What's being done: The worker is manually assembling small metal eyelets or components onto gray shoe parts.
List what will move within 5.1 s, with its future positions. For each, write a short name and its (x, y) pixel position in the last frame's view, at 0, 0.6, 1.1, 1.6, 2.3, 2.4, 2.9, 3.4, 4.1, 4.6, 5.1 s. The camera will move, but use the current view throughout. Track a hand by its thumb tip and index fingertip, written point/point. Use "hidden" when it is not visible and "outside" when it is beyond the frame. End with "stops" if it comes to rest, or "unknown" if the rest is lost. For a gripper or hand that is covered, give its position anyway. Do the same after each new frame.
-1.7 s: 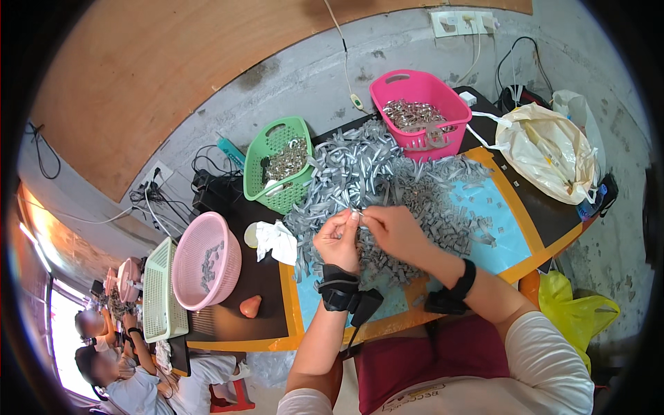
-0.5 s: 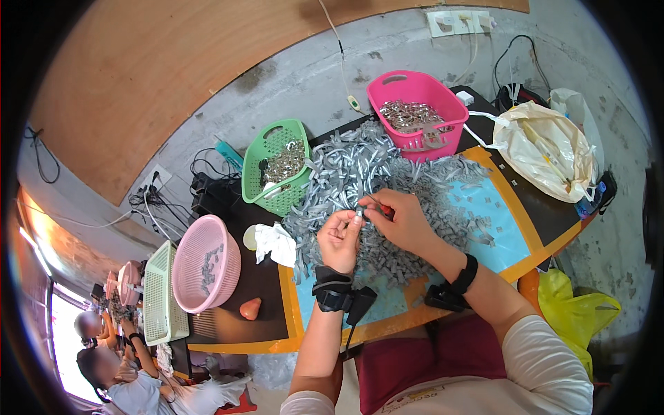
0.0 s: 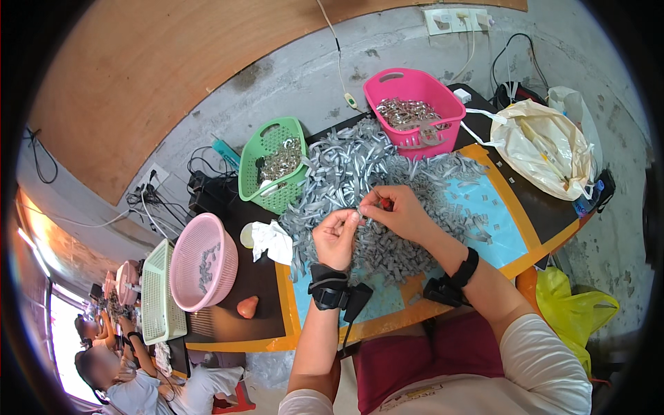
left hand: (355, 216)/(355, 213) (362, 219)/(357, 210) (362, 217)/(354, 208) (362, 217)/(354, 213) (316, 214)/(321, 205) (314, 213)/(323, 203) (340, 209)/(345, 205) (353, 215)/(350, 215) (362, 220)/(352, 210) (362, 219)/(351, 207) (356, 217)/(352, 205)
right hand: (365, 210)/(367, 207) (365, 209)/(368, 212) (368, 206)/(375, 212) (369, 205)/(375, 211) (379, 208)/(382, 202) (377, 204)/(382, 199) (365, 210)/(365, 203) (366, 211)/(366, 205) (368, 212)/(367, 198) (370, 209)/(368, 202) (361, 217)/(362, 209)

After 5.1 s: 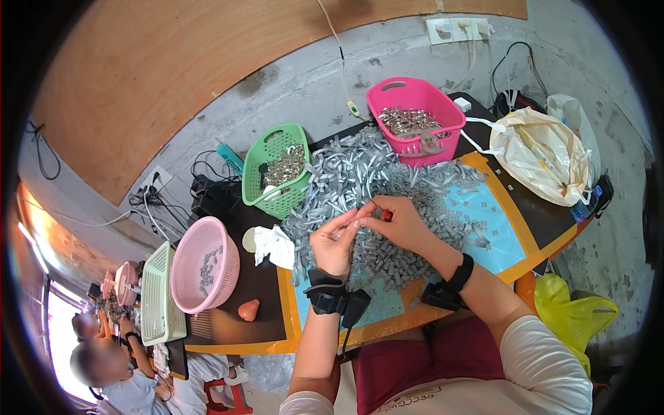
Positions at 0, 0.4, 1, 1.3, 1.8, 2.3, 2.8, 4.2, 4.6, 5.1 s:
red-handled screwdriver: (384, 214) (388, 211) (390, 206) (388, 206) (390, 205) (391, 205) (389, 211) (390, 206) (374, 221) (368, 220)
left hand: (358, 223)/(354, 211) (354, 222)/(356, 222) (355, 220)/(355, 218) (357, 225)/(355, 219) (361, 225)/(360, 220) (359, 223)/(357, 219) (357, 228)/(358, 226) (355, 222)/(354, 217) (339, 220)/(336, 216) (350, 219)/(347, 218)
right hand: (363, 223)/(364, 216) (365, 216)/(363, 214) (368, 210)/(367, 216) (367, 211)/(366, 215) (368, 213)/(371, 217) (367, 213)/(366, 211) (367, 219)/(364, 217) stops

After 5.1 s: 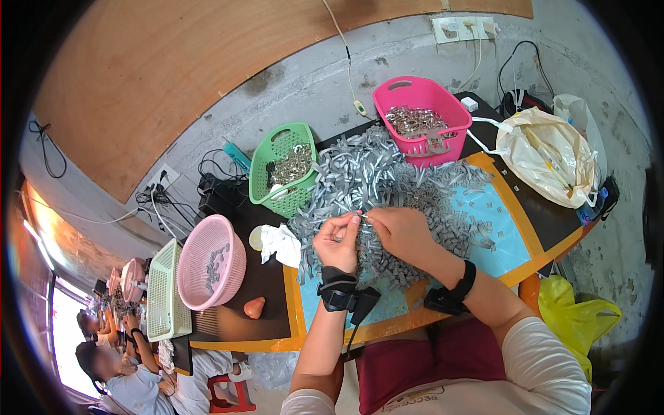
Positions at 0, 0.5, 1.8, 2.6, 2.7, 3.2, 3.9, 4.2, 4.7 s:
red-handled screwdriver: (373, 220) (364, 218) (387, 215) (393, 208) (393, 208) (394, 207) (396, 208) (383, 218) (391, 207)
left hand: (355, 219)/(352, 218) (348, 217)/(345, 213) (358, 224)/(355, 222) (357, 218)/(361, 217) (358, 218)/(362, 218) (361, 219)/(364, 217) (343, 219)/(346, 213) (316, 224)/(313, 213) (328, 216)/(339, 205)
right hand: (373, 220)/(376, 219) (372, 225)/(371, 219) (371, 219)/(371, 218) (376, 210)/(376, 211) (374, 212)/(375, 212) (373, 213)/(374, 213) (382, 219)/(383, 218) (381, 221)/(381, 220) (382, 209)/(378, 208)

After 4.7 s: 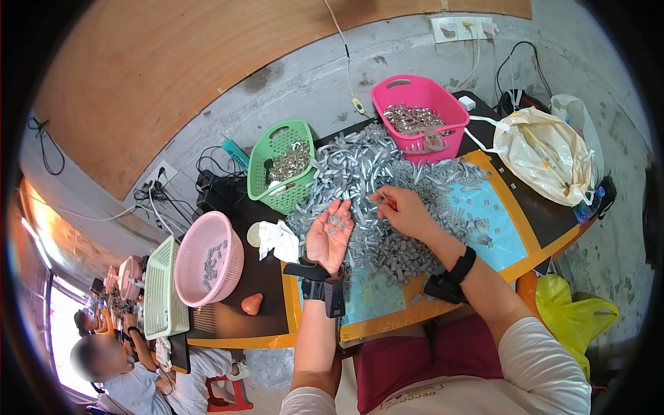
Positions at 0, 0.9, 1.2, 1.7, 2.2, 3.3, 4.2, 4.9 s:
red-handled screwdriver: (389, 203) (394, 200) (394, 202) (391, 205) (387, 210) (384, 217) stops
small gray shoe strap piece: (375, 201) (367, 203) (370, 211) (368, 207) stops
handful of small metal clips: (334, 222) (348, 229) hidden hidden hidden hidden hidden hidden
left hand: (326, 212)/(338, 202) (345, 213)/(355, 214) (351, 212)/(359, 215) (356, 213)/(360, 203) (356, 216)/(358, 212) (362, 219)/(360, 213) stops

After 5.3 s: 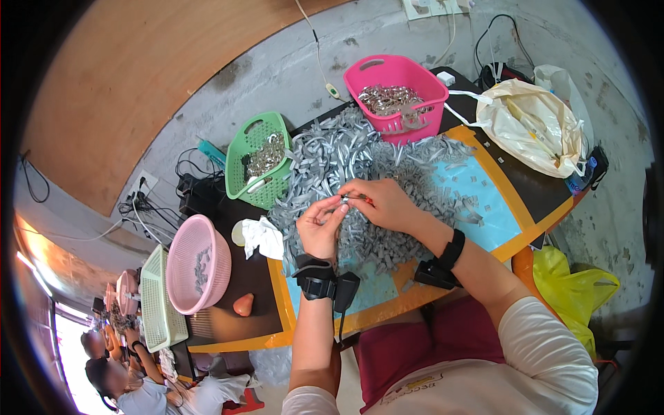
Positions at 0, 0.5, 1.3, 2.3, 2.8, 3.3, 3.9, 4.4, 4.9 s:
red-handled screwdriver: (362, 199) (366, 197) (370, 193) (376, 187) (374, 186) (375, 189) (372, 192) (368, 198) (375, 188)
left hand: (343, 207)/(336, 197) (342, 210)/(344, 199) (340, 205)/(340, 204) (344, 208)/(341, 202) (344, 209)/(342, 202) (343, 209)/(340, 203) (341, 209)/(341, 211) (327, 206)/(331, 208) (339, 204)/(338, 200)
right hand: (353, 202)/(345, 190) (354, 198)/(341, 187) (347, 196)/(347, 195) (353, 199)/(353, 201) (352, 202)/(351, 196) (350, 201)/(347, 197) (347, 200)/(346, 199) (345, 208)/(344, 204) (349, 198)/(351, 199)

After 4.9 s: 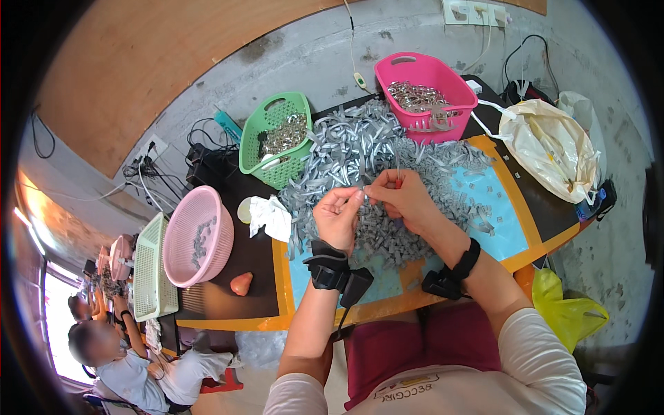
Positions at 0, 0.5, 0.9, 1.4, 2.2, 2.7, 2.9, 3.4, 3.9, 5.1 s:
red-handled screwdriver: (397, 183) (371, 193) (364, 190) (373, 189) (387, 188) (393, 183) (390, 184) (388, 183) (391, 183) (401, 182)
small gray shoe strap piece: (363, 193) (349, 189) (353, 189) (354, 187) (359, 190) (362, 187) (360, 189) (364, 196) (363, 194) (372, 191)
left hand: (358, 192)/(358, 189) (343, 190)/(343, 187) (351, 190)/(347, 189) (353, 190)/(349, 189) (356, 195)/(353, 191) (356, 195)/(352, 190) (354, 193)/(350, 190) (365, 199)/(360, 192) (364, 201)/(361, 190) (369, 202)/(363, 184)
right hand: (371, 188)/(372, 190) (376, 193)/(365, 186) (376, 195)/(365, 187) (372, 200)/(368, 191) (370, 193)/(367, 178) (374, 188)/(373, 176) (371, 189)/(373, 175) (371, 192)/(369, 172) (374, 187)/(367, 170) (379, 189)/(380, 190)

